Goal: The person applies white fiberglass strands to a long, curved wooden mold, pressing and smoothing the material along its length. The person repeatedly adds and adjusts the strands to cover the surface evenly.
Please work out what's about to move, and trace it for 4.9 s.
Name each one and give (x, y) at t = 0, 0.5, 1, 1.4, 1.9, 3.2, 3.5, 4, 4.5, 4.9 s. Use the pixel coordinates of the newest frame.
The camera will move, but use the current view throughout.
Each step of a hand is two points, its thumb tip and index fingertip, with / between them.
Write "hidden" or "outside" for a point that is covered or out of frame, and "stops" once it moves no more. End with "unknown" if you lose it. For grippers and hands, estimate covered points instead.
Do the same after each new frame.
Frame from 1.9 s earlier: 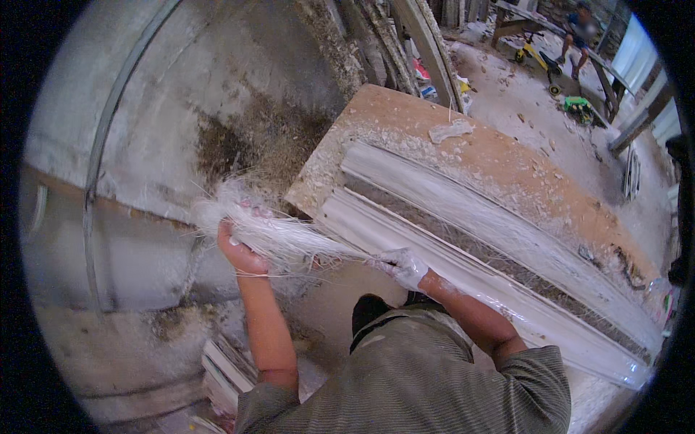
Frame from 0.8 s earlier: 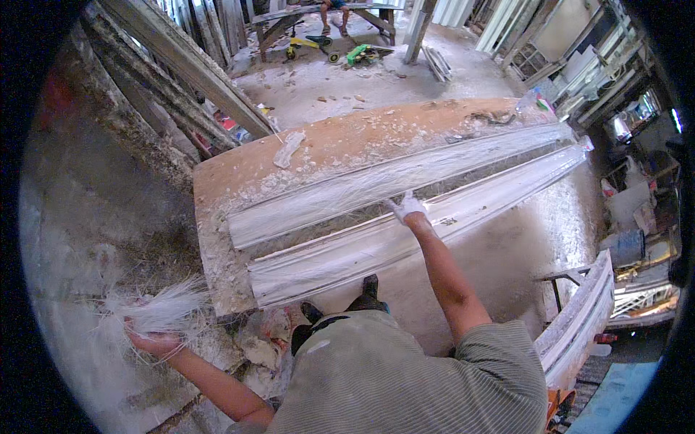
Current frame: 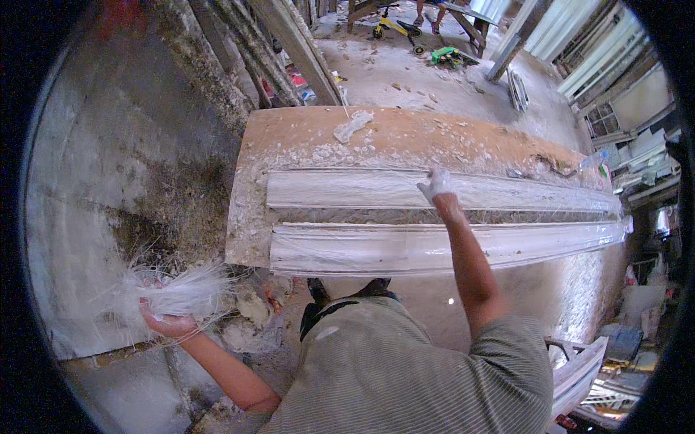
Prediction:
bundle of white fiberglass strands: (182, 293) (183, 285) (179, 285) (187, 272) (192, 272) (215, 191) (272, 205) (204, 236) (255, 235) (246, 227)
left hand: (146, 306)/(144, 291) (147, 293)/(151, 275) (147, 294)/(150, 274) (155, 276)/(162, 256) (163, 273)/(170, 255) (195, 183)/(205, 170) (246, 190)/(261, 180) (170, 224)/(181, 211) (238, 221)/(254, 209) (218, 213)/(230, 200)
right hand: (419, 186)/(429, 177) (339, 185)/(341, 183) (293, 205)/(292, 200) (260, 164)/(262, 158) (281, 236)/(279, 228) (334, 204)/(335, 169) (311, 246)/(310, 212) (410, 262)/(412, 237) (284, 283)/(294, 242) (380, 267)/(378, 261)

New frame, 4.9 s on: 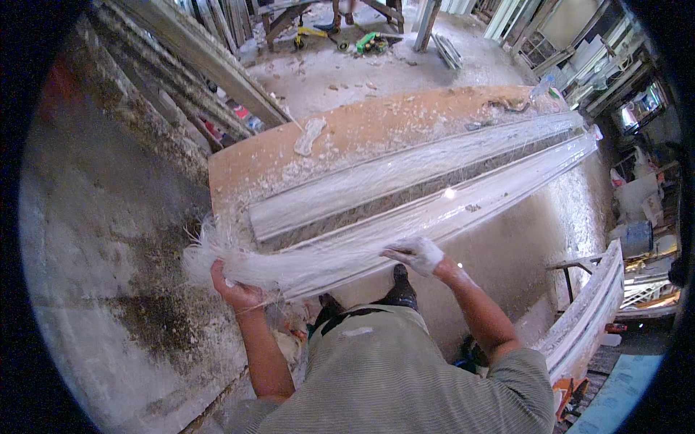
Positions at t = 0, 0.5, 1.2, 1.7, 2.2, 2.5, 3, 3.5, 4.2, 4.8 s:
bundle of white fiberglass strands: (248, 267) (281, 260) (330, 200) (380, 185) (337, 197) (317, 201) (259, 264) (228, 289) (221, 292) (277, 260)
left hand: (215, 264)/(222, 247) (250, 256)/(251, 234) (361, 222)/(354, 208) (342, 233)/(338, 221) (358, 222)/(353, 208) (327, 219)/(322, 201) (239, 273)/(236, 254) (220, 302)/(226, 280) (202, 295)/(196, 276) (262, 265)/(268, 248)
right hand: (387, 255)/(384, 251) (474, 213)/(473, 205) (353, 221)/(354, 191) (386, 168)/(379, 164) (356, 209)/(331, 181) (389, 218)/(370, 161) (404, 228)/(397, 227) (398, 238)/(391, 212) (415, 239)/(410, 232) (392, 259)/(376, 215)

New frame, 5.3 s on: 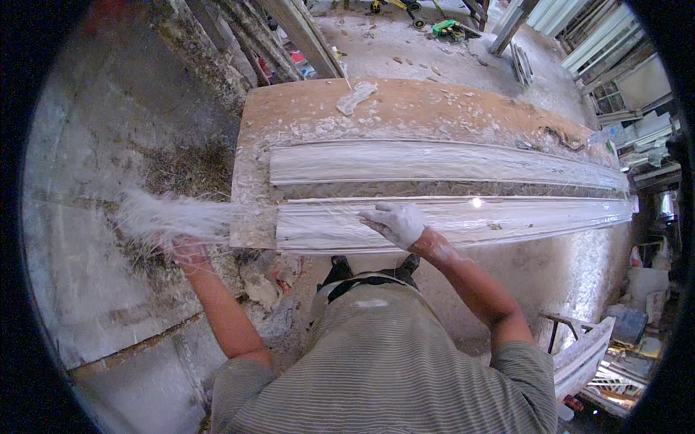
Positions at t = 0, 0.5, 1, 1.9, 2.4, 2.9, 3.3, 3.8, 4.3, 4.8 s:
bundle of white fiberglass strands: (177, 217) (233, 220) (161, 234) (262, 199) (408, 206) (334, 217) (310, 234) (362, 257) (454, 190) (473, 189)
left hand: (161, 224)/(168, 200) (207, 229)/(221, 211) (146, 245)/(153, 225) (236, 193)/(253, 178) (365, 203)/(379, 194) (314, 209)/(327, 193) (288, 221)/(299, 204) (348, 234)/(345, 210) (461, 165)/(445, 146) (449, 178)/(445, 160)
right hand: (370, 223)/(363, 211) (309, 253)/(302, 204) (341, 248)/(335, 234) (463, 224)/(461, 216) (458, 241)/(459, 199) (510, 227)/(504, 220) (530, 219)/(526, 217) (556, 215)/(554, 212) (566, 216)/(562, 212) (506, 216)/(502, 181)

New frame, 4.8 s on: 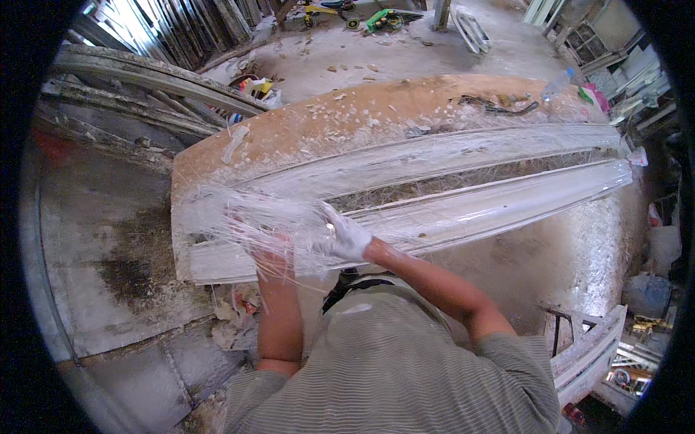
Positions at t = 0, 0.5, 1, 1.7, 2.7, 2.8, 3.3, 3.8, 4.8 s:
bundle of white fiberglass strands: (264, 225) (227, 256) (270, 244) (233, 261) (175, 294) (170, 292) (330, 225) (329, 242) (414, 212)
left hand: (232, 222)/(244, 201) (202, 245)/(202, 229) (242, 229)/(245, 213) (208, 252)/(212, 238) (177, 282)/(164, 274) (172, 281)/(165, 272) (295, 214)/(312, 198) (327, 224)/(310, 212) (390, 210)/(398, 200)
right hand: (314, 245)/(318, 203) (450, 224)/(444, 211) (348, 260)/(343, 213) (499, 218)/(482, 203) (381, 249)/(374, 232) (380, 244)/(379, 224) (395, 222)/(383, 236) (551, 185)/(544, 191) (527, 187)/(527, 197)

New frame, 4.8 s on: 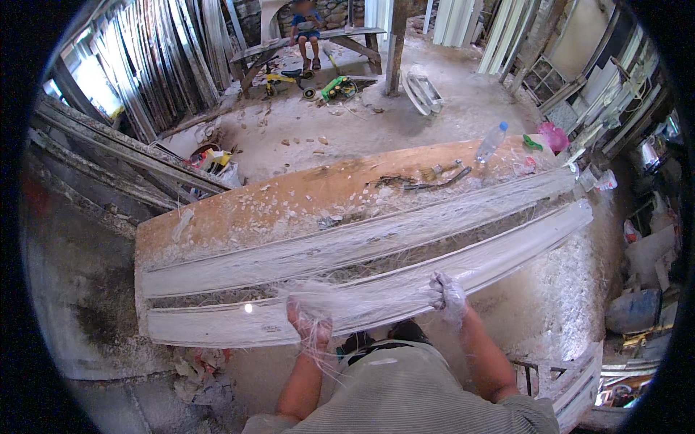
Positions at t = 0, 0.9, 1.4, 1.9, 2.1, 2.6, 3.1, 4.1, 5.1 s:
bundle of white fiberglass strands: (315, 303) (370, 288) (338, 300) (281, 329) (258, 338) (358, 286) (261, 320) (399, 269) (377, 293)
left hand: (290, 301)/(300, 291) (355, 284)/(363, 276) (308, 305)/(305, 289) (270, 324)/(255, 314) (252, 324)/(238, 319) (340, 277)/(332, 260) (235, 319)/(231, 297) (363, 247)/(366, 240) (377, 288)/(351, 275)
right hand: (437, 270)/(437, 281) (459, 271)/(459, 232) (429, 286)/(421, 281) (488, 272)/(485, 269) (505, 256)/(505, 254) (447, 289)/(436, 246) (423, 296)/(417, 293) (453, 284)/(449, 265) (532, 241)/(523, 232)

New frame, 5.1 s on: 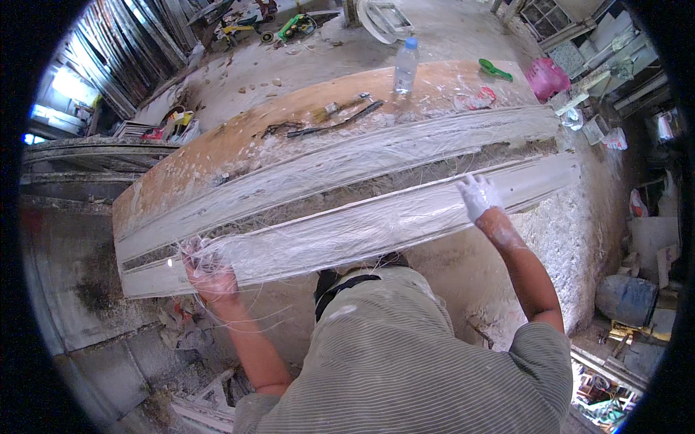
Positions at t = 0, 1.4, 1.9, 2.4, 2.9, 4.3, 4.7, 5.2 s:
bundle of white fiberglass strands: (215, 258) (196, 249) (210, 238) (155, 276) (247, 237) (205, 256) hidden hidden
left hand: (209, 254)/(191, 241) (176, 242)/(177, 234) (186, 227)/(187, 221) (138, 271)/(140, 264) (216, 221)/(226, 217) (204, 247)/(217, 249) (240, 243)/(238, 240) (153, 287)/(137, 270)
right hand: (461, 204)/(448, 188) (454, 210)/(450, 184) (288, 248)/(289, 221) (367, 221)/(362, 202) (279, 262)/(282, 234) (363, 239)/(349, 213) (232, 266)/(216, 227) (208, 270)/(202, 260)

